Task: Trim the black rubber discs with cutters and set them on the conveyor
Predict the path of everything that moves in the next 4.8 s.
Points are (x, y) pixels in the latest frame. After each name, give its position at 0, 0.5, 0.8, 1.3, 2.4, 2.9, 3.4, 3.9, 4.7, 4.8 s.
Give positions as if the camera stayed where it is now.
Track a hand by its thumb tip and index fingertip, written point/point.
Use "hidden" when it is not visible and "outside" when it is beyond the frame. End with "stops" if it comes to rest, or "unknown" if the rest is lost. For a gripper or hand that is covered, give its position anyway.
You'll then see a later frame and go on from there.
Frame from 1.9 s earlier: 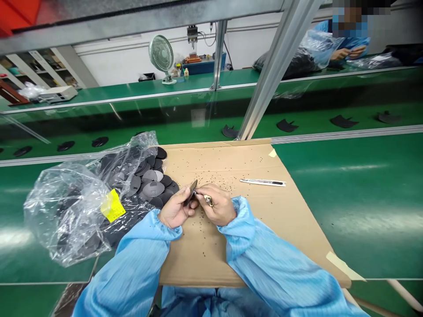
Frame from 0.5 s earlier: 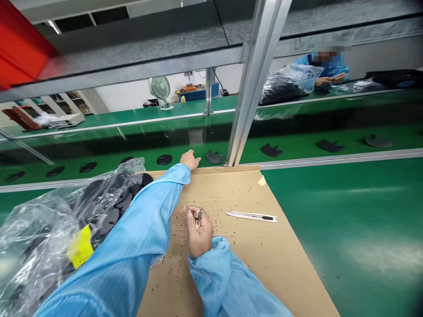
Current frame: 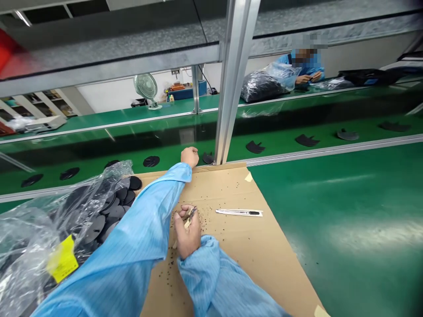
cutters with cream handles: (190, 217) (189, 217) (190, 218) (188, 217) (166, 229) (170, 226) (162, 237) (160, 244) (161, 246) (166, 235)
black curved piece with stem: (208, 158) (209, 160) (205, 151) (145, 198) (130, 229) (132, 223) (134, 233) (136, 244) (129, 243) (134, 236)
left hand: (197, 154)/(197, 151) (210, 159)/(200, 153) (206, 155)/(201, 149) (145, 188)/(146, 183) (139, 226)/(141, 211) (138, 222)/(139, 209) (138, 221)/(145, 211) (142, 228)/(149, 219) (140, 226)/(148, 217) (139, 223)/(146, 215)
right hand: (177, 215)/(181, 209) (179, 216)/(181, 209) (180, 216)/(183, 210) (175, 213)/(181, 202) (165, 230)/(161, 216) (166, 229)/(162, 216) (160, 241)/(155, 225) (160, 250)/(149, 233) (162, 251)/(147, 246) (163, 239)/(156, 230)

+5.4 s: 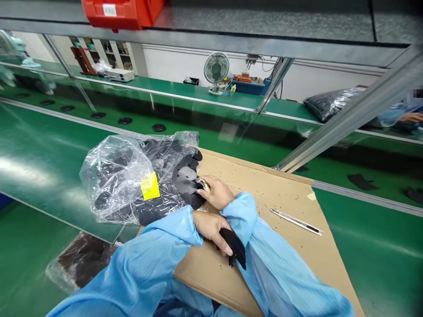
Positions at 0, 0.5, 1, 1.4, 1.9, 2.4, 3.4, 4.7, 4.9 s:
cutters with cream handles: (203, 184) (243, 177) (251, 202) (247, 205) (243, 205) (240, 212) (248, 212) (260, 203) (260, 202)
black curved piece with stem: (234, 247) (236, 218) (212, 192) (206, 192) (204, 196) (204, 203) (210, 198) (203, 151) (204, 148)
black rubber disc: (196, 197) (227, 179) (224, 195) (217, 195) (216, 201) (215, 209) (212, 195) (206, 154) (206, 151)
left hand: (231, 257)/(233, 253) (235, 224)/(237, 222) (230, 198)/(229, 189) (229, 199)/(227, 190) (229, 205)/(226, 199) (230, 212)/(230, 208) (227, 202)/(229, 198) (226, 155)/(225, 147) (232, 145)/(230, 133)
right hand: (199, 191)/(197, 182) (230, 178)/(233, 178) (239, 197)/(240, 199) (236, 199)/(237, 203) (228, 211)/(233, 196) (226, 216)/(224, 204) (238, 209)/(234, 203) (255, 195)/(250, 194) (255, 194)/(251, 193)

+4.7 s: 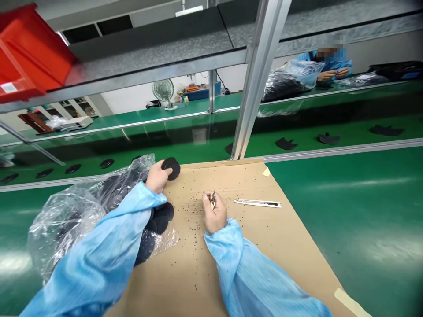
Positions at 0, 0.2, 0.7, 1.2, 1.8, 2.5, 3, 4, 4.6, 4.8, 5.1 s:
cutters with cream handles: (213, 201) (214, 200) (222, 199) (220, 197) (195, 207) (189, 212) (190, 212) (193, 209) (185, 221) stops
black curved piece with stem: (170, 167) (169, 164) (167, 158) stops
black rubber disc: (172, 169) (171, 166) (168, 159) stops
black curved piece with stem: (230, 149) (230, 149) (229, 148) (222, 139) (158, 205) (159, 210) (161, 210) (165, 204) (163, 215) (165, 215) (167, 215)
left hand: (173, 168)/(172, 160) (182, 155)/(177, 145) (230, 151)/(221, 143) (223, 143)/(220, 140) (167, 203)/(167, 201) (170, 207)/(170, 204) (169, 207)/(169, 204) (167, 205)/(167, 195) (168, 204)/(173, 201) (171, 205)/(174, 202) (171, 205)/(176, 203)
right hand: (205, 195)/(204, 195) (206, 195)/(205, 193) (214, 192)/(212, 193) (210, 193)/(213, 190) (190, 208)/(192, 192) (185, 215)/(185, 201) (193, 215)/(185, 203) (187, 214)/(186, 202) (185, 225)/(178, 212) stops

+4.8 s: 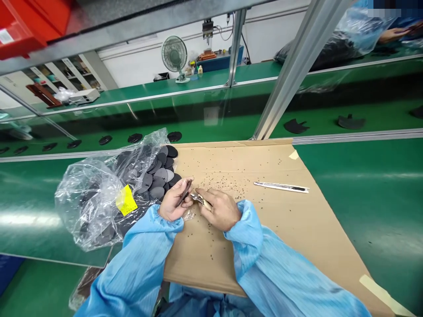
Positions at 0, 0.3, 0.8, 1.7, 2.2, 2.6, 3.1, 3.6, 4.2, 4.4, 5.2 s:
cutters with cream handles: (202, 200) (201, 201) (201, 202) (212, 193) (224, 189) (186, 175) (215, 162) (226, 182) (228, 184) (226, 183) (219, 186)
black curved piece with stem: (184, 192) (186, 192) (186, 194) (174, 189) (198, 199) (200, 250) (196, 202) (188, 182) (184, 182) (190, 185) (187, 185)
black rubber disc: hidden hidden hidden hidden hidden (176, 187) (202, 167) (210, 182) (205, 188) (207, 184) (203, 185)
left hand: (189, 183)/(192, 180) (190, 183)/(193, 181) (190, 182)/(192, 181) (180, 184)/(185, 179) (193, 191)/(197, 185) (189, 244)/(221, 223) (195, 207)/(203, 200) (197, 189)/(197, 178) (198, 190)/(196, 176) (202, 193)/(199, 180) (199, 190)/(198, 178)
right hand: (202, 204)/(195, 191) (202, 205)/(195, 192) (203, 206)/(195, 191) (207, 190)/(198, 189) (211, 188)/(214, 190) (181, 183)/(181, 177) (201, 167)/(204, 164) (211, 182)/(214, 180) (212, 183)/(217, 179) (211, 183)/(217, 171) (207, 185)/(213, 187)

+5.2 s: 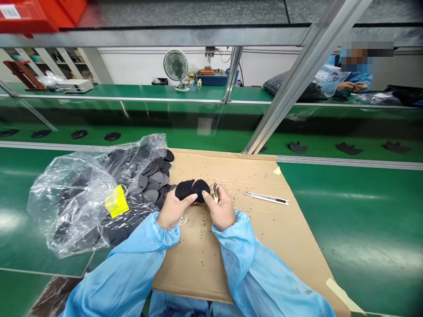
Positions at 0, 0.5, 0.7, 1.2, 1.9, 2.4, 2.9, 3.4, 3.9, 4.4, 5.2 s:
cutters with cream handles: (215, 193) (212, 195) (213, 195) (209, 205) (210, 202) (209, 206) (220, 192) (226, 189) (230, 190) (220, 189) (205, 195)
black curved piece with stem: (185, 189) (185, 193) (185, 195) (186, 202) (188, 196) (190, 197) (176, 185) (175, 160) (173, 142) stops
black rubber disc: (201, 190) (198, 194) (197, 196) (196, 204) (189, 190) (191, 193) (183, 189) (178, 163) (175, 143) stops
black curved piece with stem: (263, 149) (263, 149) (263, 149) (263, 149) (263, 149) (263, 149) (263, 149) (263, 149) (248, 148) (245, 126) (184, 187)
left hand: (196, 195)/(196, 183) (196, 197)/(197, 189) (197, 200)/(198, 194) (197, 206)/(197, 202) (192, 191)/(193, 190) (194, 194)/(198, 193) (192, 183)/(187, 174) (203, 144)/(200, 134) (244, 144)/(236, 134) (228, 133)/(225, 128) (188, 186)/(186, 185)
right hand: (204, 191)/(209, 194) (201, 193)/(205, 193) (198, 198)/(203, 188) (194, 211)/(192, 197) (198, 203)/(195, 196) (200, 202)/(196, 199) (212, 189)/(211, 186) (219, 184)/(216, 184) (226, 185)/(221, 184) (213, 185)/(214, 180) (201, 194)/(200, 185)

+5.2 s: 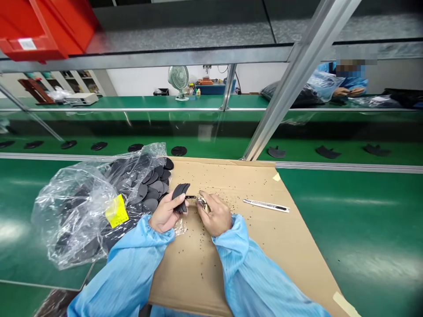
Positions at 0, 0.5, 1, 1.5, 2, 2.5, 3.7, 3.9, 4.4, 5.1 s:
cutters with cream handles: (203, 203) (202, 206) (205, 203) (197, 212) (193, 215) (193, 217) (205, 202) (183, 204) (212, 193) (207, 200)
black curved piece with stem: (180, 196) (180, 196) (181, 193) (180, 201) (185, 206) (185, 207) (157, 178) (146, 180) (167, 187) (180, 196)
black rubber disc: hidden hidden hidden hidden hidden hidden (175, 203) (172, 201) (197, 193) (193, 195)
left hand: (186, 195)/(184, 193) (185, 196)/(182, 196) (184, 194)/(183, 189) (182, 193)/(184, 191) (187, 197)/(188, 196) (187, 198)/(188, 195) (161, 181)/(157, 180) (157, 181)/(153, 177) (176, 189)/(177, 184) (190, 199)/(190, 190)
right hand: (199, 202)/(198, 193) (202, 209)/(194, 195) (202, 205)/(197, 194) (197, 213)/(191, 200) (195, 219)/(188, 208) (194, 221)/(187, 209) (200, 203)/(197, 197) (180, 208)/(178, 198) (201, 194)/(200, 191) (196, 196)/(199, 196)

